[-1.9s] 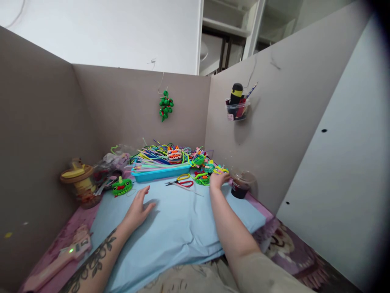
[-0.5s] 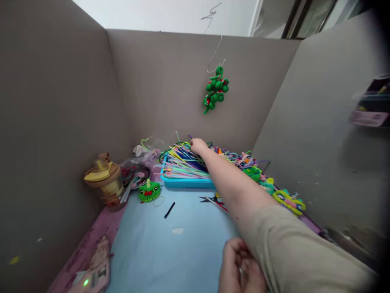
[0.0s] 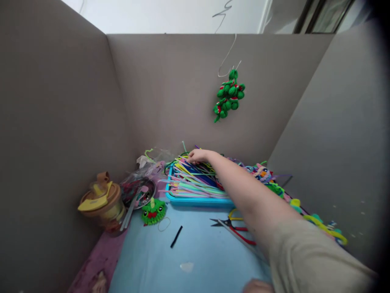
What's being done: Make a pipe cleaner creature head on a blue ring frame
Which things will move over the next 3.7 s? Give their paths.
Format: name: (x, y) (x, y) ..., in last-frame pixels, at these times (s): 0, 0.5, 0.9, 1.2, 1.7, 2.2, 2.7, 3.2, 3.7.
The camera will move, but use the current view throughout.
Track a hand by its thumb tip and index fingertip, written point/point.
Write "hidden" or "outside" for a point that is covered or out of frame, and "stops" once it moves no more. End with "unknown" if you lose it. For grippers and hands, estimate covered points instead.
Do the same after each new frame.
dark blue pipe cleaner: hidden (182, 150) (207, 232) (223, 241) (198, 248) (202, 241) (226, 235) (249, 214) (244, 217)
right hand: (188, 163)/(191, 164) (174, 139)/(178, 139) (217, 256)/(209, 262) (258, 276)/(254, 277) (245, 263)/(241, 265) (244, 276)/(234, 267) (253, 237)/(247, 232) (279, 219)/(274, 221) (275, 224)/(267, 223)

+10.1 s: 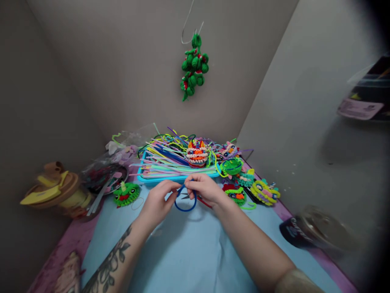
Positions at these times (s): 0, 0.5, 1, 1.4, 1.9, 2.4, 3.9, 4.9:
dark blue pipe cleaner: (185, 210) (181, 214) (178, 215) (180, 218) (181, 217) (183, 213) (187, 211) (184, 208)
left hand: (178, 192)/(182, 190) (179, 195)/(182, 193) (174, 193)/(178, 192) (177, 190)/(174, 198) (178, 188)/(177, 185) (179, 192)/(181, 192) (181, 193)/(180, 184) (179, 192)/(180, 189)
right hand: (185, 185)/(186, 186) (182, 189)/(183, 191) (181, 189)/(182, 192) (180, 190)/(179, 195) (185, 187)/(185, 191) stops

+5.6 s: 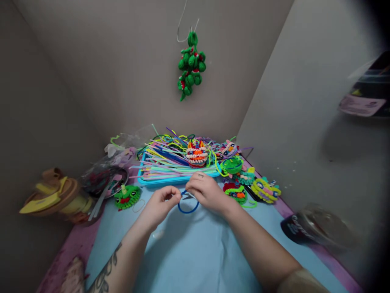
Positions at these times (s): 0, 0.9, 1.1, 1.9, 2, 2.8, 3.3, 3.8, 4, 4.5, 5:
dark blue pipe cleaner: (188, 212) (184, 206) (186, 208) (182, 216) (181, 217) (181, 214) (181, 221) (181, 203) (184, 215) stops
left hand: (184, 196)/(181, 199) (176, 187)/(174, 194) (180, 189)/(180, 190) (179, 191)/(176, 197) (179, 191)/(175, 197) (178, 194)/(179, 200) (180, 193)/(178, 200) (179, 191)/(179, 198) (180, 191)/(178, 199) (179, 190)/(177, 197) (181, 193)/(178, 201)
right hand: (190, 188)/(187, 194) (187, 185)/(185, 174) (187, 186)/(185, 179) (182, 190)/(180, 191) (183, 190)/(178, 191) (180, 200)/(182, 197) (184, 193)/(183, 199) (183, 190)/(184, 187) (185, 192)/(183, 190) (186, 192)/(183, 191) (186, 193)/(185, 197)

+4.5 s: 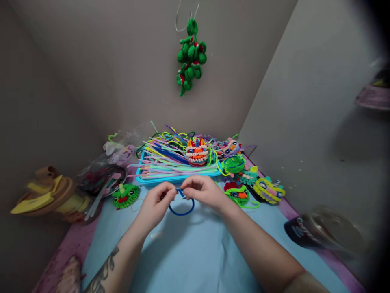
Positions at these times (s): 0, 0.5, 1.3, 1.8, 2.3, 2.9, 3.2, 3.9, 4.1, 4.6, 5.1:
dark blue pipe cleaner: (182, 214) (181, 213) (180, 201) (181, 219) (176, 221) (180, 217) (179, 208) (181, 217) (179, 219) (176, 222) (177, 208)
right hand: (184, 193)/(181, 192) (184, 194)/(184, 198) (181, 192)/(181, 190) (183, 194)/(180, 194) (176, 205)/(181, 203) (183, 190)/(183, 194) (181, 193)/(183, 196) (185, 192)/(182, 194) (179, 194)/(180, 197) (177, 207)/(184, 204) (186, 191)/(186, 196)

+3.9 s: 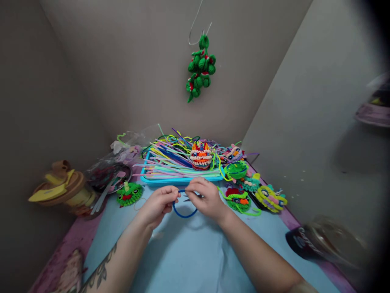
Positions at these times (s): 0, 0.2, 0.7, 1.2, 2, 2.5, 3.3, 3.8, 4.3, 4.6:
dark blue pipe cleaner: (185, 216) (182, 218) (179, 220) (181, 208) (179, 212) (179, 212) (183, 209) (181, 215) (178, 206) (181, 209)
left hand: (181, 193)/(178, 197) (180, 193)/(176, 199) (178, 195)/(176, 203) (179, 192)/(177, 197) (176, 189)/(178, 190) (175, 189)/(176, 194) (179, 190)/(179, 191) (182, 193)/(178, 201) (173, 184)/(169, 193) (177, 187)/(175, 196)
right hand: (189, 192)/(186, 194) (183, 194)/(184, 197) (181, 206)/(187, 204) (190, 192)/(189, 197) (184, 191)/(182, 185) (184, 194)/(177, 195) (185, 190)/(183, 192) (184, 193)/(182, 195) (191, 182)/(191, 180) (187, 187)/(191, 193)

